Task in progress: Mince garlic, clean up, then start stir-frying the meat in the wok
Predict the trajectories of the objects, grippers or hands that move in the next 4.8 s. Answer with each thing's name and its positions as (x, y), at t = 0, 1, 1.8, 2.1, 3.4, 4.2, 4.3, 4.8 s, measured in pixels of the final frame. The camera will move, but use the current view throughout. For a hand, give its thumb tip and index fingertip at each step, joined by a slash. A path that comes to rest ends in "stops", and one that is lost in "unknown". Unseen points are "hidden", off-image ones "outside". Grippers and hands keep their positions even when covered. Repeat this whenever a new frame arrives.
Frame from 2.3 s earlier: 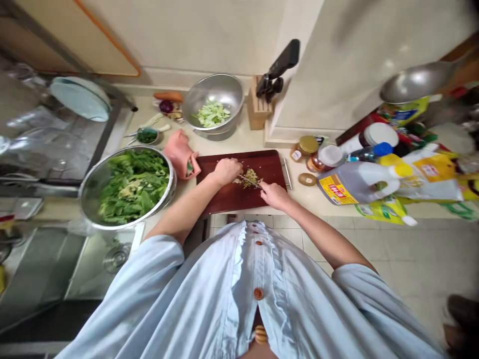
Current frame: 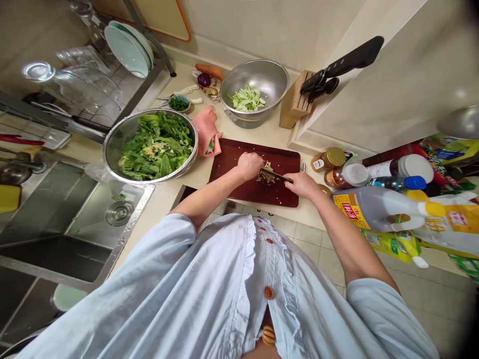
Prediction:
black-handled steel cleaver: (274, 174) (261, 173) (286, 168) (290, 179) (274, 166) (269, 179) (280, 177) (290, 174)
left hand: (258, 163)/(258, 165) (246, 166)/(248, 170) (262, 174)/(284, 167) (259, 175)/(278, 167) (255, 159)/(255, 163) (253, 167)/(263, 161) (259, 176)/(276, 168) (252, 167)/(256, 157)
right hand: (286, 181)/(281, 177) (274, 183)/(270, 178) (286, 184)/(288, 185) (286, 193)/(294, 196) (286, 175)/(283, 171) (278, 192)/(278, 194) (280, 191)/(283, 194) (291, 195)/(291, 196)

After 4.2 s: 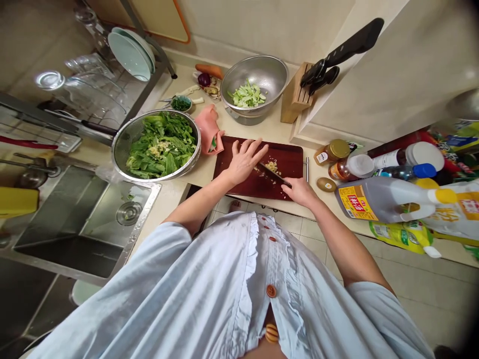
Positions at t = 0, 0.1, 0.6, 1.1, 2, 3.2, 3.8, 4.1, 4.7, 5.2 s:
black-handled steel cleaver: (272, 174) (283, 171) (292, 168) (302, 197) (263, 185) (350, 300) outside outside outside outside
minced garlic: (272, 168) (272, 168) (272, 168) (269, 172) (260, 166) (350, 277) outside outside outside outside
left hand: (255, 162)/(265, 156) (261, 171)/(279, 163) (255, 163)/(258, 153) (269, 158)/(271, 150) (259, 162)/(261, 152) (302, 186)/(292, 198) (464, 315)/(425, 300) outside outside outside
right hand: (281, 186)/(281, 188) (283, 185)/(287, 188) (294, 189)/(295, 190) (298, 209)/(302, 215) (256, 195)/(260, 201) (353, 325)/(343, 330) outside outside outside outside

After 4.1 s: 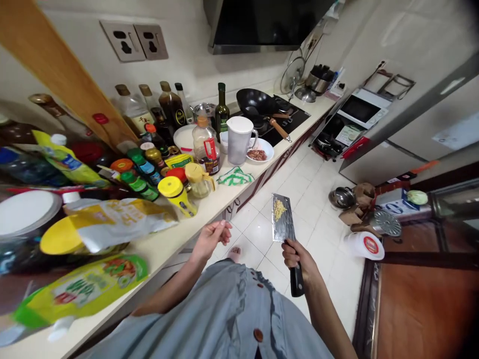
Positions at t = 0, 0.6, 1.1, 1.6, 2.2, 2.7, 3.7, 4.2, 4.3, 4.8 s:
black-handled steel cleaver: (285, 227) (290, 164) (291, 150) (285, 147) (284, 142) (289, 144) (292, 145) (306, 152) (308, 156) (303, 187)
minced garlic: (279, 209) (280, 160) (279, 150) (274, 147) (274, 144) (265, 150) stops
left hand: (228, 221)/(231, 228) (269, 163)/(270, 163) (271, 156)/(268, 156) (269, 154)/(264, 158) (293, 154)/(287, 142) (282, 152)/(276, 143) (274, 142)/(275, 139) unknown
right hand: (288, 240)/(293, 247) (297, 169)/(301, 175) (299, 153)/(301, 157) (292, 149)/(294, 152) (290, 145)/(290, 148) (293, 146)/(295, 148) (300, 147)/(299, 150) (319, 157)/(313, 158) (322, 161)/(317, 162) (321, 196)/(316, 193)

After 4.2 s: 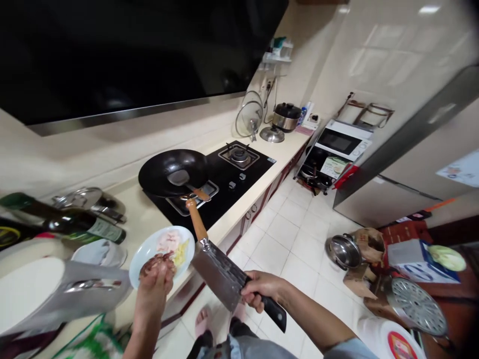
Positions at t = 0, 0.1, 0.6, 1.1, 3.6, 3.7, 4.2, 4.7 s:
black-handled steel cleaver: (227, 280) (232, 287) outside hidden hidden hidden hidden hidden
right hand: (245, 300)/(245, 286) (252, 310)/(252, 296) outside unknown

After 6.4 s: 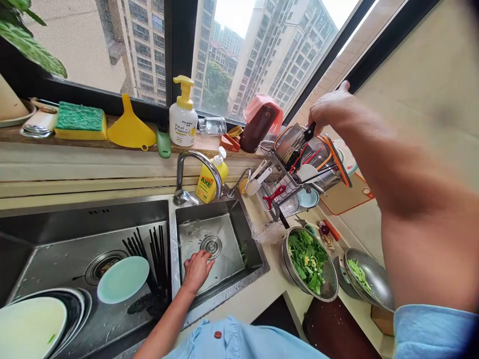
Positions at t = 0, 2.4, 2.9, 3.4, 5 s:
red-brown wooden cutting board: (346, 331) outside outside outside (175, 291)
left hand: (212, 261)/(212, 258) (315, 316)/(306, 306) (340, 358)/(320, 344) outside (123, 340)/(112, 314)

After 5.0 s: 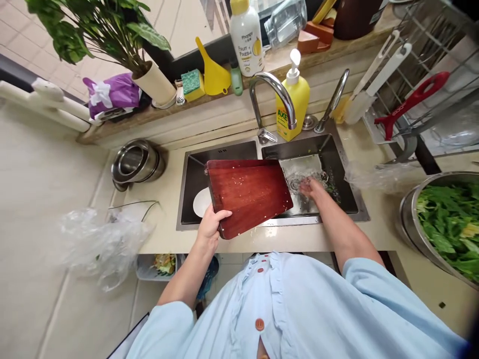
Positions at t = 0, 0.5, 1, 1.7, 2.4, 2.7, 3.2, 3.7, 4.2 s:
left hand: (232, 211)/(228, 199) (238, 209)/(235, 195) (238, 192)/(237, 189) (228, 206)/(224, 198) (224, 213)/(220, 203) (225, 213)/(221, 205) (221, 216)/(218, 207) stops
right hand: (296, 173)/(296, 176) (258, 178)/(256, 170) (267, 181)/(263, 178) (288, 181)/(282, 184) unknown

